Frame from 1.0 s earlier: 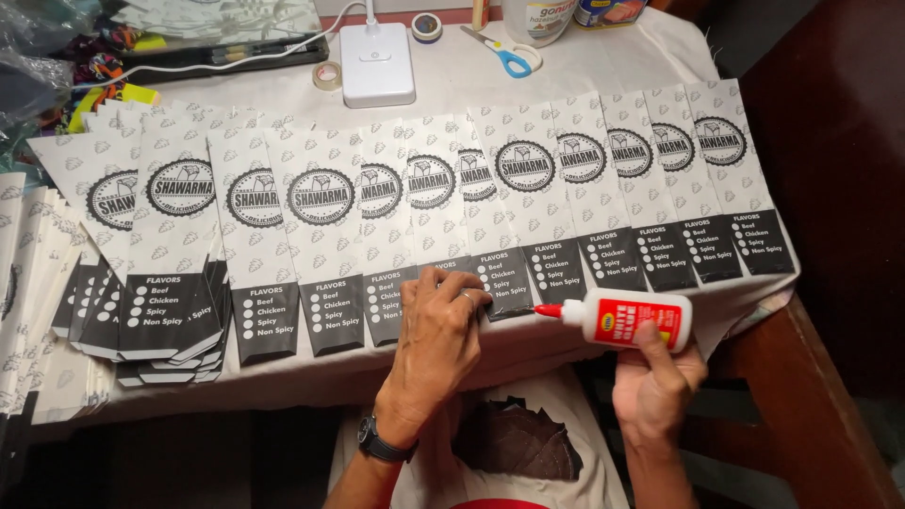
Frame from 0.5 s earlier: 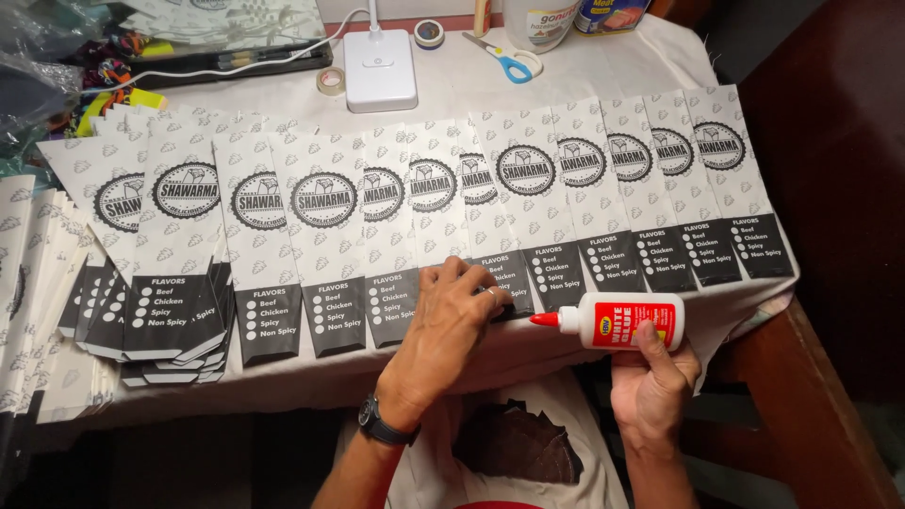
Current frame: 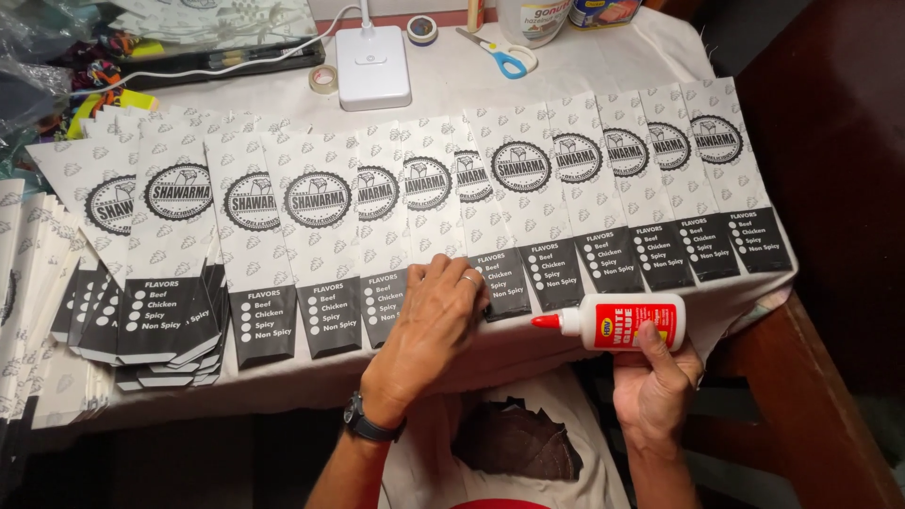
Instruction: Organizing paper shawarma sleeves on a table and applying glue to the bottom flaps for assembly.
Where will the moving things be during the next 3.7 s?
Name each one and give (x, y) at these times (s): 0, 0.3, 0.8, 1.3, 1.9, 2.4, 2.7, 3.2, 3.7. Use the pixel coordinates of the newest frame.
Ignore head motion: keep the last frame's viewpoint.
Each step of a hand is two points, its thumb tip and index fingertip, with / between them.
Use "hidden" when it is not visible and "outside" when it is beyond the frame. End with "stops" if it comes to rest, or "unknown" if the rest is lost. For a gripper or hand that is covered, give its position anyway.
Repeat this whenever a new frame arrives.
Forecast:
white glue bottle with red cap: (624, 322) (626, 324) (679, 348) (701, 362) (733, 222) (588, 81) (516, 31) (476, 43) (469, 48)
left hand: (477, 293)/(472, 304) (482, 313)/(478, 320) (468, 331)/(471, 327) (475, 345)/(470, 350) (510, 429)/(485, 375) (490, 456)/(471, 448) (472, 449)/(468, 446) (431, 451)/(425, 421) (373, 420)/(357, 393)
right hand: (646, 324)/(653, 305) (647, 329)/(657, 308) (704, 355)/(705, 343) (728, 369)/(724, 362) (761, 221)/(762, 208) (580, 87)/(592, 52) (498, 40)/(515, 1) (461, 53)/(478, 14) outside

